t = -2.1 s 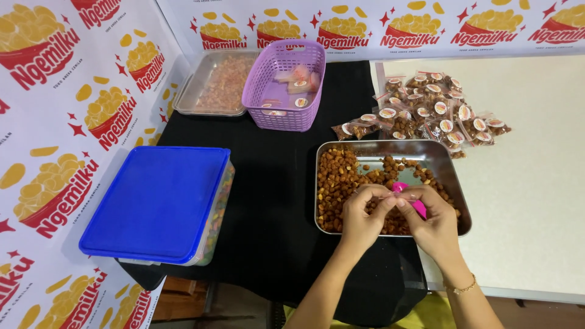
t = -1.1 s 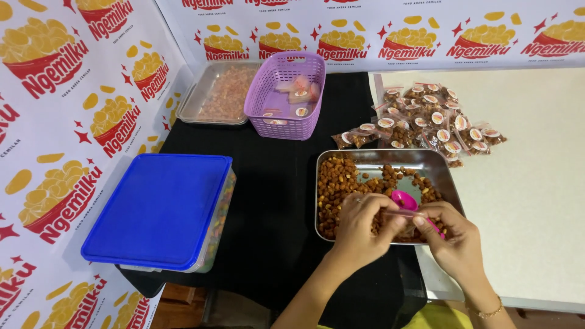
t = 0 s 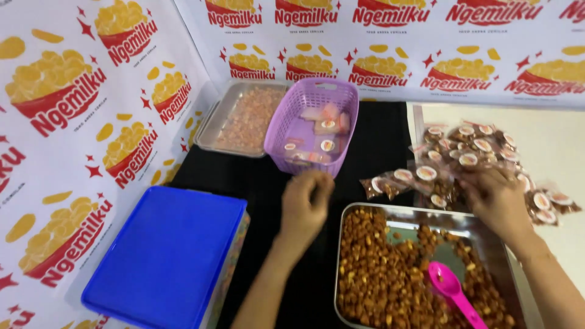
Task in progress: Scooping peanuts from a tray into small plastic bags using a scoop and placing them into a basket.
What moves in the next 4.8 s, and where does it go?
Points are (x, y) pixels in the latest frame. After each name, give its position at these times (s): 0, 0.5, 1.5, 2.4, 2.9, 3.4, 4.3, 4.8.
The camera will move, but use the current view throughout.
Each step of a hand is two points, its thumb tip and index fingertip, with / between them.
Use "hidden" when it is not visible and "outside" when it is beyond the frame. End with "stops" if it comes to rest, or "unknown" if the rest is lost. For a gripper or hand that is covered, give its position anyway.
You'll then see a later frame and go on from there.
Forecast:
small clear plastic bag: hidden hidden hidden hidden (309, 122) (451, 236) (459, 274) (457, 273)
left hand: (331, 179)/(332, 183) (334, 118)/(340, 132) (310, 121)/(311, 120) (305, 149)/(294, 134) (310, 133)/(314, 130) (450, 268)/(444, 220) (452, 265)/(451, 259) (462, 268)/(449, 264)
right hand: (465, 182)/(461, 179) (480, 180)/(482, 178) (480, 180)/(481, 179) (476, 180)/(477, 179) (485, 181)/(485, 181) (446, 246)/(439, 239) (452, 260)/(456, 258) (463, 263)/(449, 276)

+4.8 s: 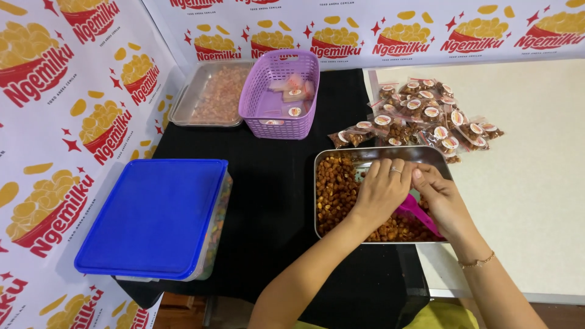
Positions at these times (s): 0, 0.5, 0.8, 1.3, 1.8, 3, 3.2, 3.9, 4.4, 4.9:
pink plastic scoop: (417, 211) (411, 207) (407, 202) (394, 179) (402, 172) (405, 205) (409, 202) (394, 165) (419, 185) (414, 206)
small clear plastic bag: (409, 175) (369, 180) (368, 182) (368, 184) (368, 183) (364, 179) (365, 182) (365, 182) (361, 178) (360, 179)
left hand: (412, 167)/(403, 170) (380, 184)/(362, 174) (379, 187)/(362, 173) (377, 190)/(362, 170) (381, 192)/(363, 169) (379, 192)/(365, 169) (379, 194)/(367, 171) (382, 197)/(368, 171) (377, 191)/(364, 170) (378, 193)/(363, 170)
right hand: (413, 167)/(404, 182) (419, 221)/(431, 221) (422, 212)/(428, 213) (406, 174)/(402, 172) (416, 163)/(414, 164) (410, 184)/(413, 196) (419, 185)/(415, 192) (404, 152)/(403, 155) (425, 166)/(431, 177) (422, 189)/(415, 197)

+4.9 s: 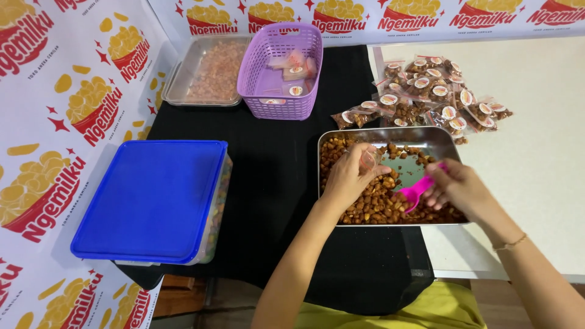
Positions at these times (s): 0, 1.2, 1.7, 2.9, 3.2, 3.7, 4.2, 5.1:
pink plastic scoop: (420, 188) (396, 148) (427, 175) (410, 148) (403, 149) (403, 150) (413, 148) (438, 203)
small clear plastic bag: (369, 161) (369, 166) (344, 164) (368, 170) (367, 170) (366, 171) (367, 172) (397, 187)
left hand: (388, 175)/(373, 152) (393, 175)/(375, 152) (334, 139)/(352, 136) (391, 186)/(383, 164) (390, 185)/(384, 160) (390, 184)/(380, 163) (391, 185)/(384, 162) (400, 178)/(424, 158)
right hand: (432, 171)/(424, 180) (406, 133)/(405, 135) (438, 157)/(439, 161) (433, 133)/(431, 140) (428, 137)/(427, 142) (425, 141)/(425, 143) (440, 137)/(439, 140) (383, 205)/(391, 179)

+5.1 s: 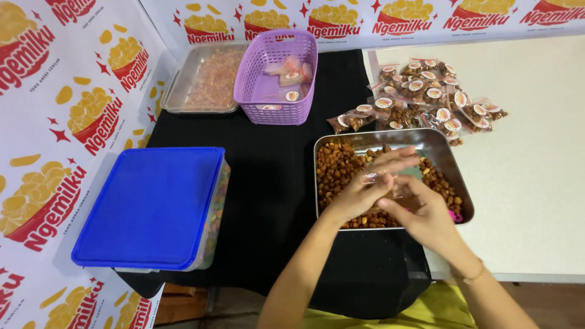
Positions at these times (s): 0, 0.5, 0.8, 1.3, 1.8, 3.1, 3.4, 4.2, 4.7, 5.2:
small clear plastic bag: (388, 187) (391, 180) (390, 184) (390, 183) (393, 187) (411, 214) (410, 213) (410, 200) (449, 144) (463, 119)
left hand: (390, 178)/(413, 158) (401, 180)/(399, 165) (392, 173)/(392, 165) (393, 170)/(392, 163) (396, 175)/(395, 171) (417, 199)/(396, 201) (405, 195)/(398, 196) (425, 218)/(414, 200) (385, 179)/(387, 176) (275, 80)/(278, 73)
right hand: (376, 205)/(383, 179) (398, 171)/(398, 165) (398, 171)/(397, 166) (392, 172)/(393, 166) (397, 178)/(399, 177) (422, 214)/(425, 212) (430, 210)/(427, 211) (424, 186)/(422, 192) (469, 130)/(467, 130) (464, 116)/(468, 107)

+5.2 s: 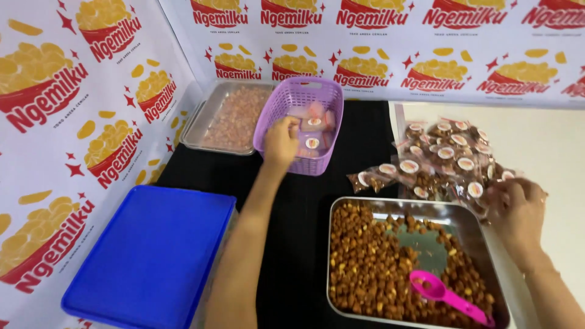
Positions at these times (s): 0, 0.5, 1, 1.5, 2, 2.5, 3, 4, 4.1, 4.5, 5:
small clear plastic bag: hidden hidden (283, 150) (282, 143) (380, 185) (419, 262) (412, 272) (395, 291) (390, 293) (399, 288) (394, 306)
left hand: (294, 132)/(297, 125) (282, 154)/(282, 152) (281, 151)/(283, 151) (282, 136)/(285, 137) (369, 173)/(378, 173) (416, 279)/(420, 246) (413, 279)/(414, 255) (401, 287)/(400, 280) (395, 278)/(401, 274) (404, 292)/(404, 283) (402, 288)/(398, 289)
right hand: (492, 193)/(498, 185) (500, 193)/(512, 188) (502, 193)/(510, 190) (510, 191)/(517, 191) (451, 223)/(441, 208) (417, 271)/(417, 262) (405, 267)/(414, 256) (399, 279)/(396, 276) (401, 277)/(399, 275) (402, 280)/(399, 276) (408, 283)/(404, 285)

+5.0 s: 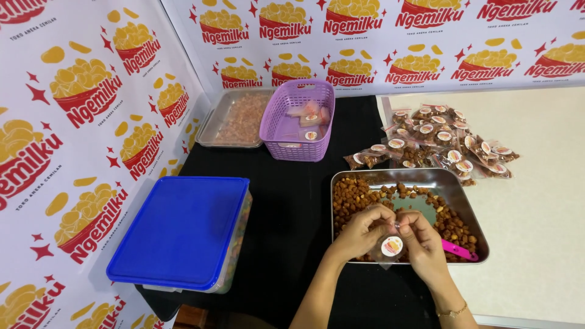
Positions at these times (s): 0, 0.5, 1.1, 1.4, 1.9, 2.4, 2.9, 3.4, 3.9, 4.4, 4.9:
pink plastic scoop: (450, 247) (450, 247) (450, 247) (450, 247) (431, 240) (416, 186) (392, 195) (402, 186) (394, 189) (389, 192) (395, 179)
small clear plastic bag: (391, 245) (389, 231) (391, 236) (386, 234) (356, 199) (355, 201) (358, 200) (359, 201) (366, 209) stops
left hand: (396, 227)/(393, 229) (383, 221)/(403, 221) (397, 238)/(407, 226) (397, 233)/(404, 222) (351, 203)/(362, 185) (356, 202)/(359, 183) (360, 203)/(355, 182) (364, 207)/(360, 184) (377, 216)/(370, 188) (386, 217)/(377, 187) (383, 215)/(365, 180)
right hand: (401, 226)/(398, 229) (394, 247)/(395, 239) (388, 248)/(387, 238) (386, 245)/(384, 232) (437, 248)/(451, 248) (426, 183)/(426, 181) (396, 190)/(398, 190) (418, 178)/(412, 182) (400, 182)/(398, 182) (394, 191)/(393, 184) (407, 172)/(401, 172)

